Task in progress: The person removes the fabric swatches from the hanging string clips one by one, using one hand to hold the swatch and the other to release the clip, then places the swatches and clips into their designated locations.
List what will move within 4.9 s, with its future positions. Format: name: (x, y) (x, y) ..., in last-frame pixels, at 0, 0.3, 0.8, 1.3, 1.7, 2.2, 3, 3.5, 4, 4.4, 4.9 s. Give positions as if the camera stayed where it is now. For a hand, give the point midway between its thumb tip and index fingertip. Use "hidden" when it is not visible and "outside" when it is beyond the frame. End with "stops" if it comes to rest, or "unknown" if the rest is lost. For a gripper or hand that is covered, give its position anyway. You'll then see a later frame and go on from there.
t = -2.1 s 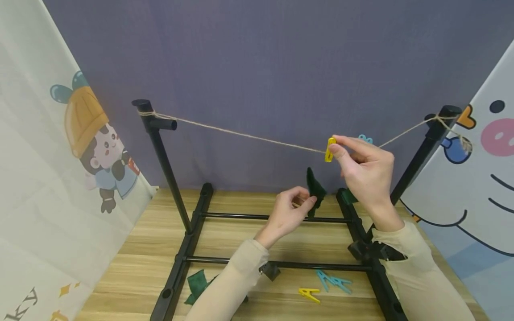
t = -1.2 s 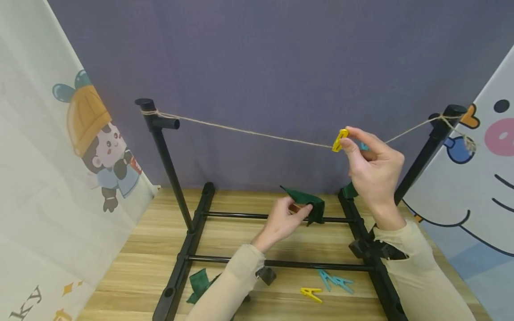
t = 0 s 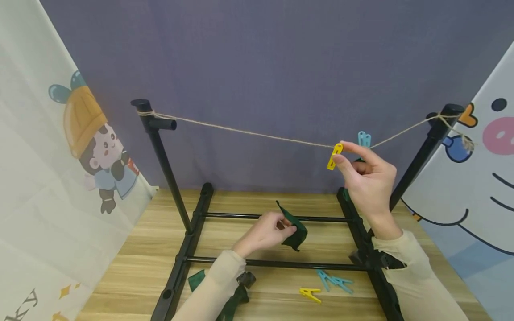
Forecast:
yellow clothespin: (335, 157) (332, 161) (330, 168) (328, 174) (327, 184) (326, 194) (328, 213) (332, 219) (334, 226) (336, 229) (336, 236)
dark green fabric swatch: (295, 228) (294, 228) (289, 228) (288, 231) (284, 232) (279, 238) (269, 247) (266, 253) (261, 263) (258, 268) (254, 273)
left hand: (297, 231) (295, 232) (292, 234) (290, 234) (285, 235) (282, 238) (271, 246) (269, 251) (265, 262) (259, 269) (255, 277)
right hand: (341, 151) (338, 155) (335, 162) (335, 168) (334, 177) (334, 187) (335, 207) (339, 213) (342, 218) (344, 222) (344, 229)

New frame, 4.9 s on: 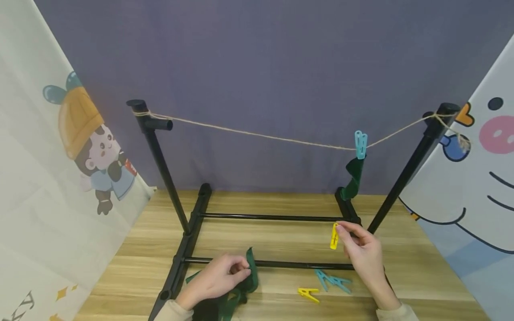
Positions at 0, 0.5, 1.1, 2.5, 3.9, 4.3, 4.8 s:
yellow clothespin: (334, 236) (336, 241) (337, 251) (313, 276) (306, 283) stops
dark green fabric swatch: (251, 274) (247, 278) (243, 283) (243, 286) stops
left hand: (252, 277) (249, 280) (241, 293) (236, 288) (244, 278) (245, 277) (249, 275)
right hand: (342, 229) (343, 233) (342, 241) (319, 279) (318, 284) (320, 279) (323, 271)

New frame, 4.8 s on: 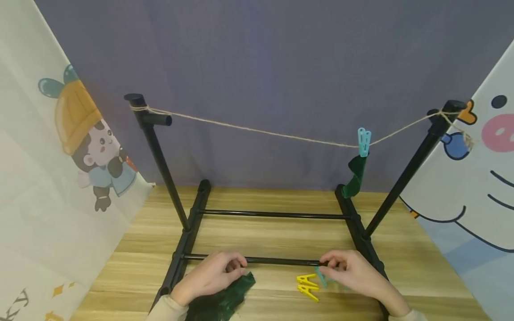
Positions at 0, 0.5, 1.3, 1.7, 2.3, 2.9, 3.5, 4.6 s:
left hand: (249, 272) (257, 269) (267, 262) (275, 260) (286, 255) (296, 246) (303, 239) (321, 220)
right hand: (323, 268) (325, 256) (329, 237) (332, 231) (334, 223) (336, 212) (340, 202) (359, 168)

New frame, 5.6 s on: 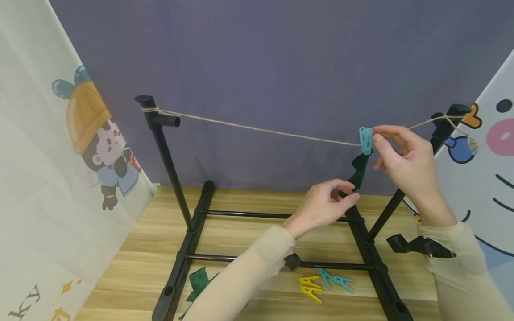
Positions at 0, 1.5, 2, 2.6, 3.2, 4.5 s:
dark green fabric swatch: (358, 172) (360, 175) (359, 178) (352, 181) (344, 181) (322, 185)
left hand: (361, 193) (367, 166) (366, 167) (357, 169) (349, 173) (326, 181)

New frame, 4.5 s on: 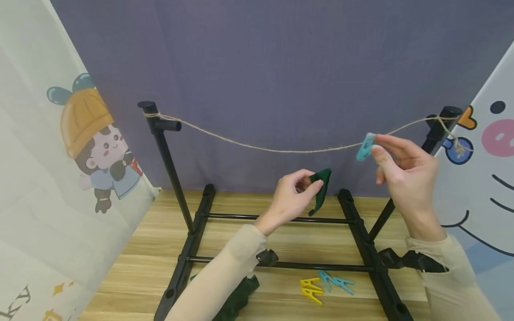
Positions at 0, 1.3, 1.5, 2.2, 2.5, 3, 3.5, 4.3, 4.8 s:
light blue clothespin: (365, 147) (353, 181) (353, 185) (347, 204) (345, 213) (339, 226) (340, 237) (338, 266) (340, 280)
dark green fabric swatch: (321, 187) (305, 204) (302, 211) (293, 226) (288, 231) (282, 242) (277, 255) (262, 278) (254, 293)
left hand: (325, 183) (309, 202) (305, 209) (296, 225) (291, 228) (284, 237) (278, 251) (264, 273) (252, 283)
right hand: (378, 144) (365, 176) (365, 181) (355, 201) (353, 209) (346, 222) (345, 234) (339, 256) (340, 275)

